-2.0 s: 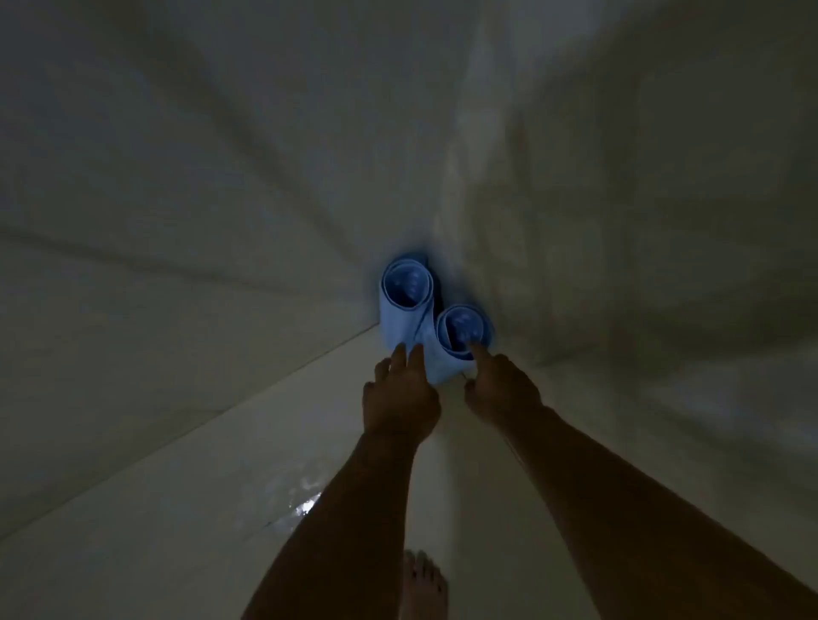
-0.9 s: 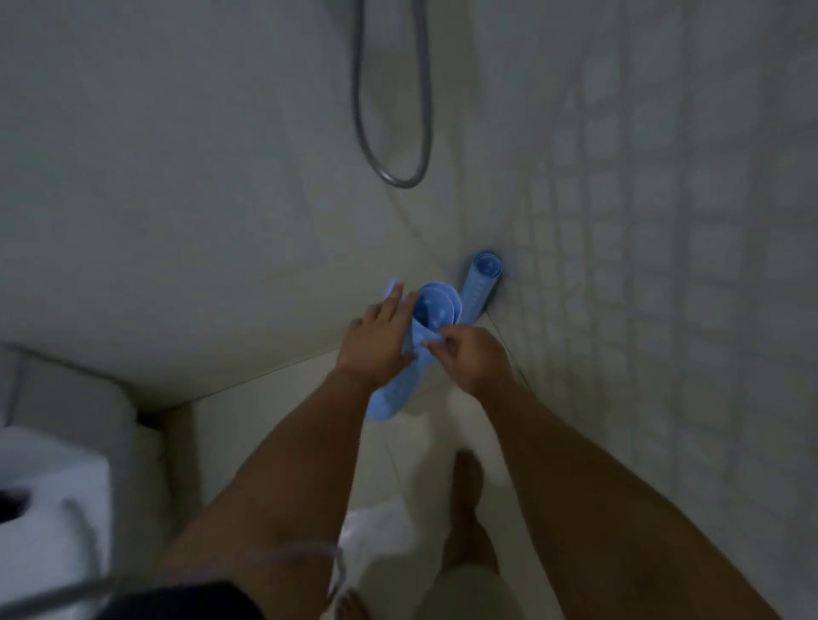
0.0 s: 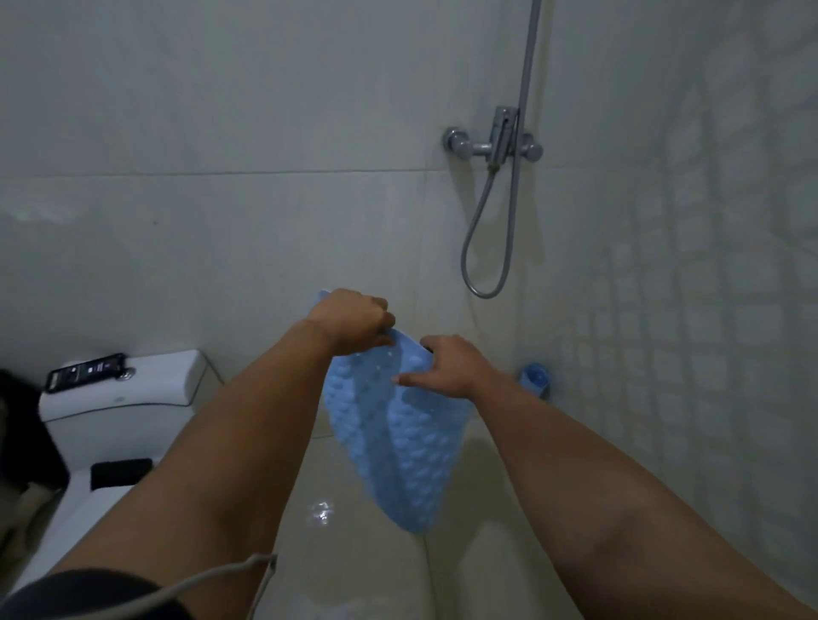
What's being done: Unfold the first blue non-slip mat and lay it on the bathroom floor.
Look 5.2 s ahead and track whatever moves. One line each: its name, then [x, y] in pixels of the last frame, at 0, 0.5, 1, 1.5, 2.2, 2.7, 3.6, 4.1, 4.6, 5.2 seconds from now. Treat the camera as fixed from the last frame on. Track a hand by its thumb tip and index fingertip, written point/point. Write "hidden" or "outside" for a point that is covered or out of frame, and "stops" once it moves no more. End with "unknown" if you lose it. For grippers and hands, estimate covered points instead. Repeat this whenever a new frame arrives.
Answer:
blue non-slip bath mat: [396, 415] [423, 427] [381, 485] [392, 531] [389, 539] stops
left hand: [392, 335]/[379, 325] [391, 350]/[373, 347] [350, 423]/[333, 422] [339, 487]/[333, 473] [369, 537]/[350, 517] [368, 531]/[350, 510] [353, 527]/[337, 510] [353, 519]/[337, 502] [353, 520]/[336, 502] [324, 515]/[320, 507]
right hand: [396, 378]/[426, 372] [495, 453]/[500, 457] [497, 501]/[498, 505] [436, 488]/[439, 474] [392, 522]/[420, 504] [390, 516]/[420, 497] [380, 519]/[398, 497] [381, 521]/[399, 500] [371, 507]/[383, 489] [334, 519]/[343, 498]

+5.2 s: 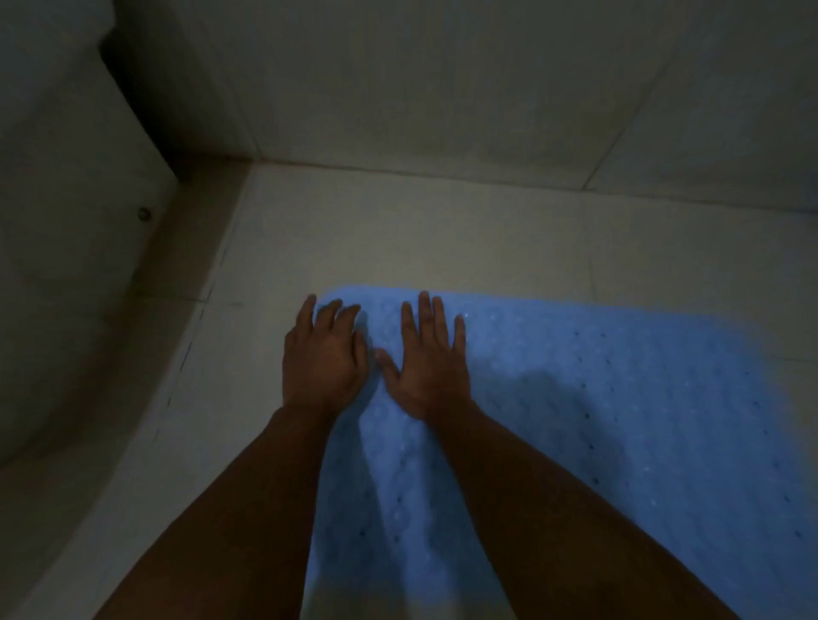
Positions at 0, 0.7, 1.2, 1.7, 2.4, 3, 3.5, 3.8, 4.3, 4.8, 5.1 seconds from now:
left hand: [356, 333]/[350, 315] [343, 340]/[334, 319] [450, 344]/[439, 319] [514, 370]/[480, 324] [499, 333]/[473, 314] [479, 341]/[461, 313] [512, 301]/[487, 273] [597, 341]/[574, 304] [643, 374]/[589, 315] [634, 367]/[589, 314] [632, 358]/[583, 312]
right hand: [382, 350]/[411, 310] [374, 358]/[408, 311] [489, 297]/[475, 290] [533, 323]/[523, 313] [525, 332]/[528, 300] [499, 359]/[520, 320] [562, 320]/[563, 299] [641, 337]/[625, 320] [644, 316]/[626, 310] [651, 301]/[635, 292] [654, 327]/[640, 321]

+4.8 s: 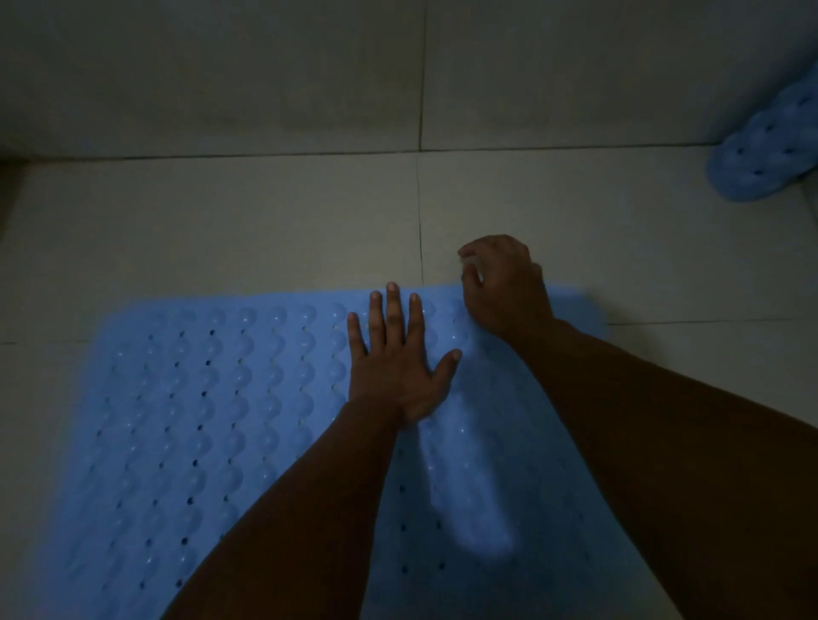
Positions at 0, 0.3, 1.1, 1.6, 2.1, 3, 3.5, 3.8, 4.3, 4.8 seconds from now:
left hand: [456, 349]/[412, 292] [454, 338]/[412, 290] [384, 331]/[384, 316] [394, 301]/[392, 291] [543, 333]/[533, 285] [529, 323]/[533, 298] [502, 334]/[496, 307] [498, 340]/[495, 313] [557, 401]/[530, 337] [573, 404]/[540, 329]
right hand: [471, 271]/[464, 260] [467, 303]/[467, 294] [411, 354]/[447, 303] [416, 343]/[447, 294] [566, 276]/[562, 264] [557, 317]/[566, 294] [520, 347]/[552, 304] [517, 350]/[553, 299] [569, 302]/[583, 258] [595, 315]/[594, 295]

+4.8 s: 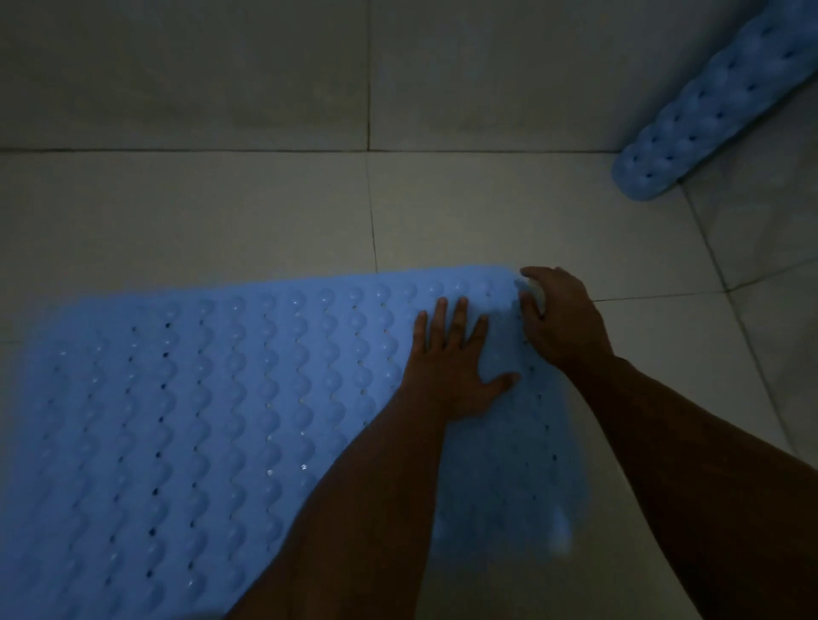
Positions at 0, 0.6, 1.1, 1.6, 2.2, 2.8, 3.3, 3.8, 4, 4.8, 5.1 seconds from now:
left hand: [512, 373]/[482, 311] [332, 351]/[329, 321] [305, 354]/[301, 330] [389, 374]/[366, 327] [400, 385]/[371, 331] [205, 387]/[208, 355] [193, 372]/[192, 341] [271, 386]/[258, 345] [312, 397]/[277, 342] [216, 371]/[209, 333] [86, 385]/[82, 350]
right hand: [527, 295]/[526, 278] [356, 383]/[382, 334] [349, 376]/[384, 330] [404, 302]/[399, 292] [422, 297]/[412, 288] [244, 409]/[279, 349] [236, 409]/[278, 349] [274, 335]/[283, 339] [291, 338]/[291, 338] [256, 309]/[256, 304] [131, 426]/[163, 365]

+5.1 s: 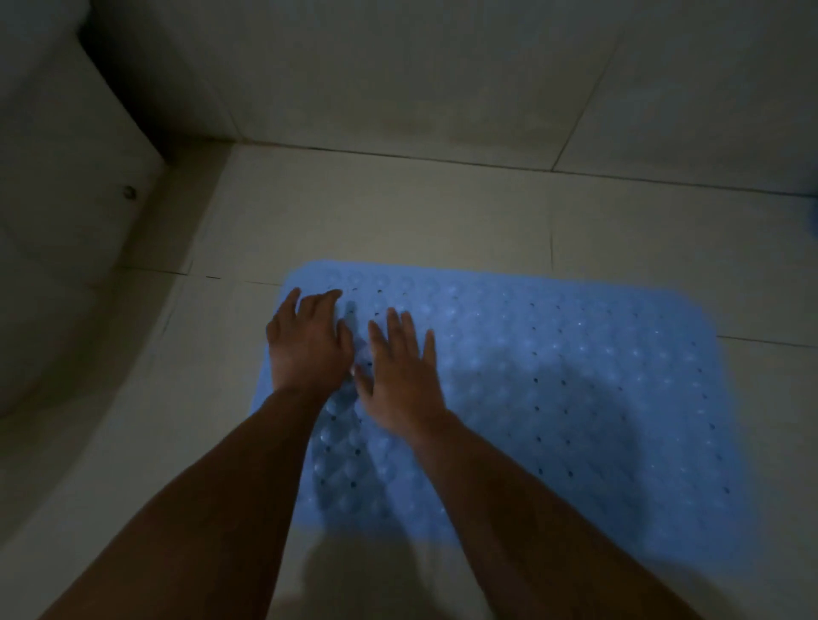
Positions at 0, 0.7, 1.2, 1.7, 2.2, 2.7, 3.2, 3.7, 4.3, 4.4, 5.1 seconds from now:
left hand: [338, 324]/[332, 298] [320, 329]/[314, 299] [395, 362]/[378, 322] [395, 365]/[379, 322] [283, 336]/[281, 311] [253, 339]/[251, 318] [241, 334]/[240, 310] [341, 371]/[309, 323] [347, 375]/[308, 324] [353, 377]/[311, 323] [350, 403]/[324, 353]
right hand: [357, 363]/[377, 323] [342, 375]/[378, 323] [406, 304]/[405, 287] [429, 304]/[421, 290] [304, 356]/[317, 320] [271, 386]/[306, 335] [290, 346]/[302, 337] [353, 275]/[349, 266] [389, 314]/[381, 307] [397, 313]/[391, 306] [408, 332]/[403, 324]

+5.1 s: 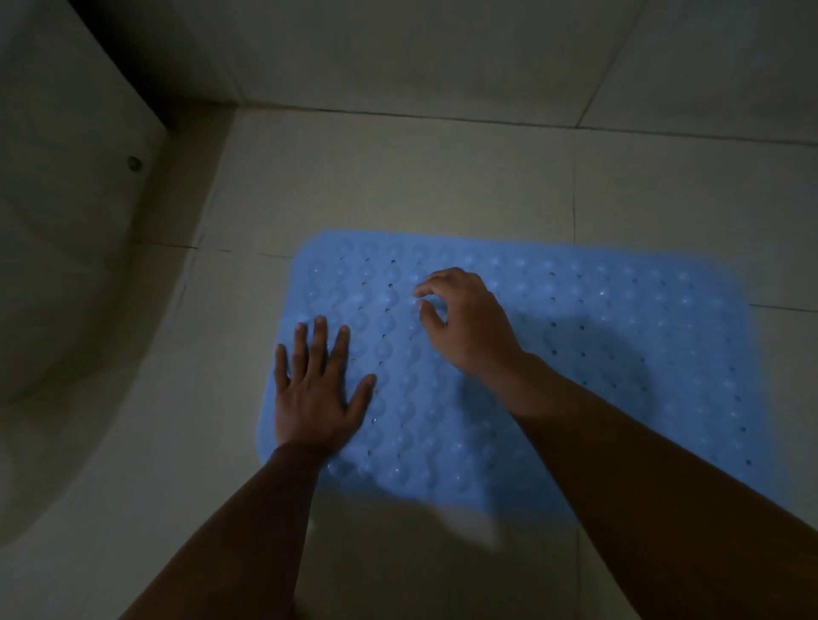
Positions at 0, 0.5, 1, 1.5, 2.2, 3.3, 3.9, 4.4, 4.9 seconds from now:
left hand: [367, 376]/[339, 328] [360, 368]/[340, 328] [334, 338]/[330, 321] [326, 329]/[318, 316] [483, 388]/[463, 335] [475, 351]/[461, 310] [475, 339]/[462, 302] [545, 374]/[525, 337] [618, 414]/[594, 360]
right hand: [424, 306]/[418, 297] [400, 324]/[401, 302] [347, 385]/[378, 334] [340, 384]/[371, 330] [510, 314]/[506, 290] [476, 399]/[499, 354] [471, 399]/[498, 352] [612, 340]/[605, 328] [658, 330]/[651, 324]

